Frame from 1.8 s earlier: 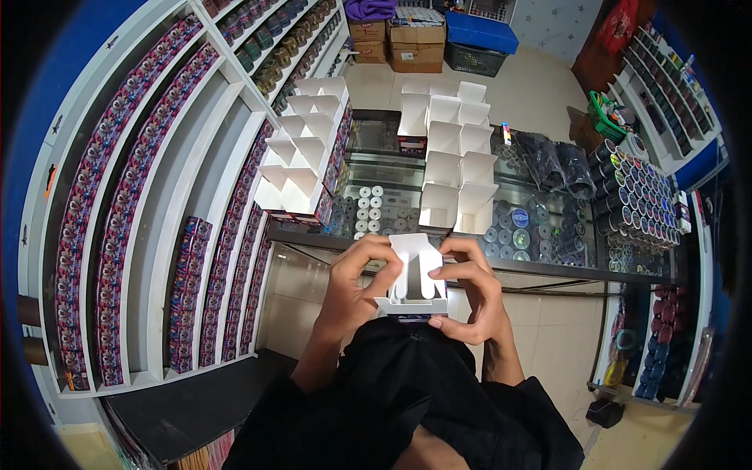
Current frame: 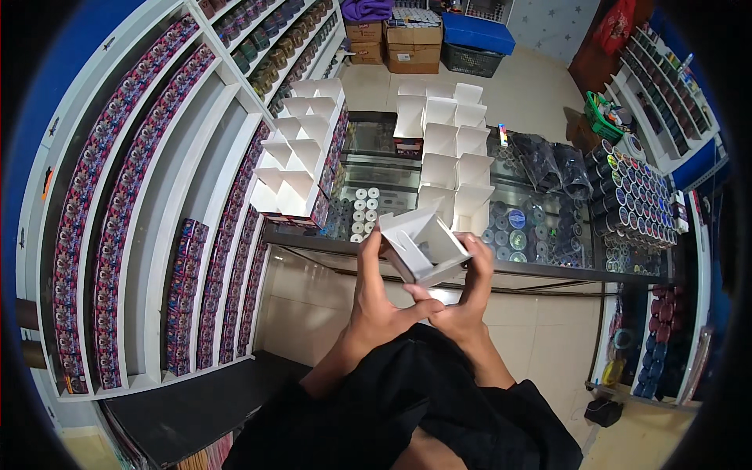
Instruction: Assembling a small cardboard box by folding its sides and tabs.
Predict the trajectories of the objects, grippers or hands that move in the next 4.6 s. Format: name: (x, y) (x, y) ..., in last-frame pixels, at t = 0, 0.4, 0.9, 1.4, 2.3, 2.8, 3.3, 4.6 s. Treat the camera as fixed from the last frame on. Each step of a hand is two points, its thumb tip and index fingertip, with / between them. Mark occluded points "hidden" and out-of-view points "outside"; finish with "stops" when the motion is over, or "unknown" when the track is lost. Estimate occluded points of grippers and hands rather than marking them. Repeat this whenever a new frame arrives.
small white cardboard box with purple print: (424, 248) (418, 264) (421, 267) (417, 268) (417, 283) (417, 280) (419, 280) (420, 274)
left hand: (435, 296)/(381, 227) (419, 308)/(387, 226) (419, 310)/(414, 269) (414, 295)/(405, 262) (413, 313)/(403, 277) (420, 314)/(399, 274) (424, 316)/(397, 279) (422, 306)/(390, 258)
right hand: (411, 285)/(466, 237) (431, 302)/(464, 243) (433, 305)/(434, 272) (427, 303)/(428, 267) (425, 315)/(427, 283) (427, 310)/(440, 280) (431, 313)/(444, 280) (437, 308)/(456, 256)

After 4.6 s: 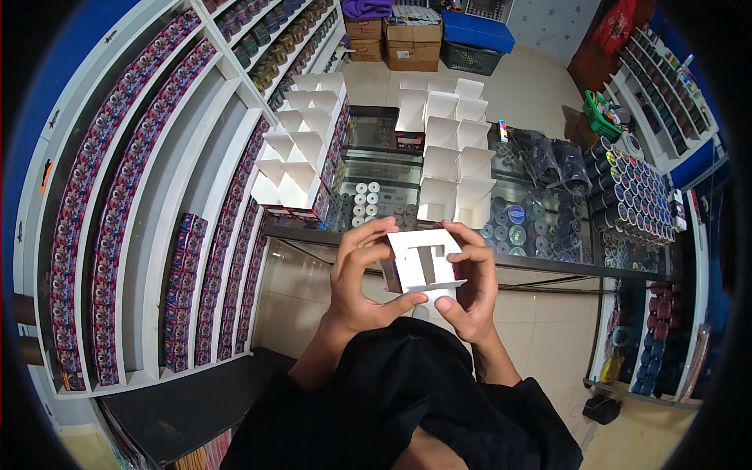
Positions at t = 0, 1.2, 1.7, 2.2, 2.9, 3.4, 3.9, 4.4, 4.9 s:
small white cardboard box with purple print: (424, 263) (428, 261) (425, 259) (428, 260) (428, 268) (425, 272) (421, 274) (416, 274) (415, 279)
left hand: (426, 296)/(394, 247) (430, 294)/(407, 242) (432, 292)/(413, 249) (439, 306)/(423, 247) (421, 316)/(416, 239) (404, 321)/(391, 256) (409, 331)/(400, 262) (390, 330)/(403, 275) (411, 333)/(403, 281)
right hand: (442, 297)/(460, 245) (440, 279)/(461, 232) (442, 277)/(439, 261) (454, 271)/(445, 257) (449, 294)/(443, 266) (439, 308)/(446, 266) (440, 303)/(442, 272) (428, 311)/(429, 288) (427, 315)/(428, 292)

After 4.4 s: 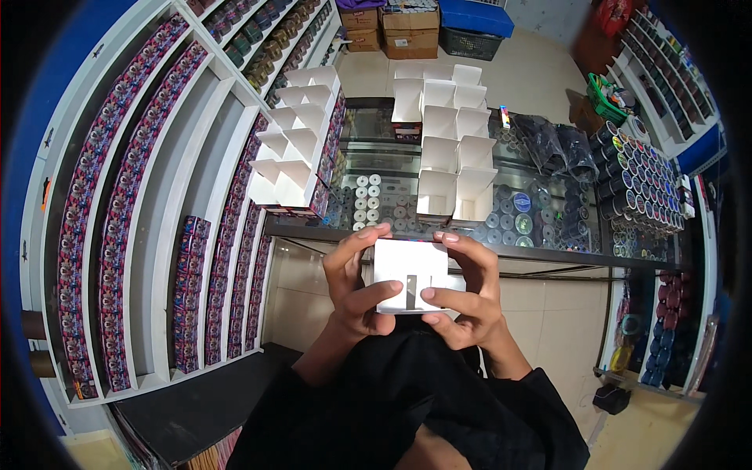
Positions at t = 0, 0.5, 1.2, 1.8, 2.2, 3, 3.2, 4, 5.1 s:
small white cardboard box with purple print: (411, 276) (411, 281) (414, 278) (410, 272) (410, 270) (409, 267) (402, 263) (408, 264) (411, 266)
left hand: (385, 335)/(397, 277) (407, 337)/(398, 283) (428, 316)/(404, 283) (426, 308)/(400, 274) (427, 304)/(394, 270) (431, 300)/(397, 261) (427, 300)/(391, 256) (425, 310)/(393, 260) (421, 311)/(403, 261)
right hand: (426, 313)/(426, 290) (425, 318)/(424, 294) (426, 288)/(432, 269) (418, 294)/(424, 274) (420, 290)/(424, 270) (423, 291)/(426, 273) (422, 290)/(421, 268) stops

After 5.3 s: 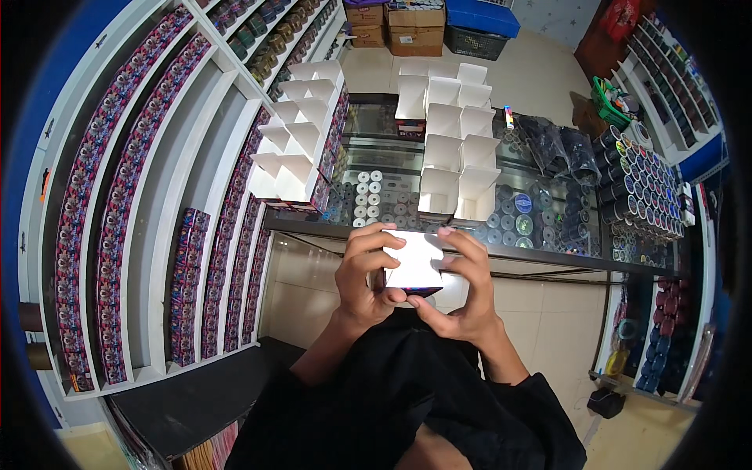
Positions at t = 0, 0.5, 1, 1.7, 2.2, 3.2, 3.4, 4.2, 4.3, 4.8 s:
small white cardboard box with purple print: (412, 263) (416, 260) (414, 259) (412, 265) (415, 268) (412, 282) (417, 281) stops
left hand: (411, 306)/(396, 255) (409, 298)/(376, 236) (415, 291)/(378, 229) (402, 300)/(407, 241) (404, 310)/(379, 255) (419, 313)/(377, 285) (418, 313)/(377, 283) (398, 310)/(384, 277) (399, 310)/(389, 277) (395, 306)/(381, 278)
right hand: (412, 298)/(434, 259) (423, 286)/(450, 259) (439, 289)/(444, 281) (433, 289)/(443, 282) (442, 292)/(465, 283) (417, 314)/(437, 273) (418, 314)/(449, 270) (425, 311)/(459, 267) stops

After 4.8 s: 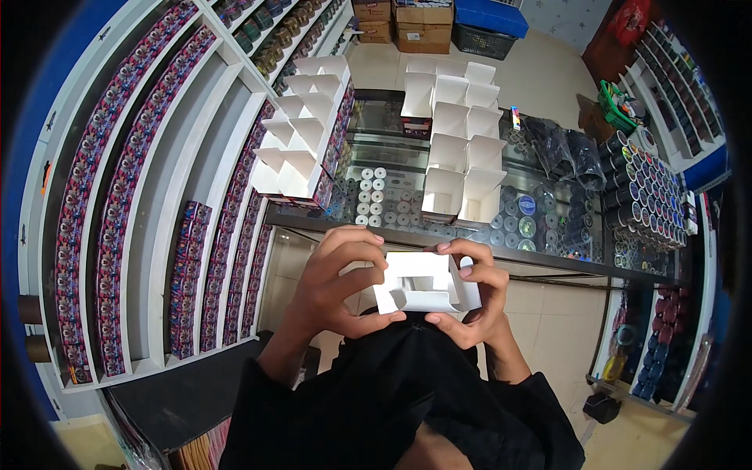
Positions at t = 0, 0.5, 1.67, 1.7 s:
left hand: (396, 307)/(383, 280) (411, 308)/(408, 268) (405, 312)/(406, 261) (406, 311)/(405, 261)
right hand: (426, 315)/(463, 272) (431, 309)/(473, 266) (430, 315)/(427, 266) (429, 314)/(439, 264)

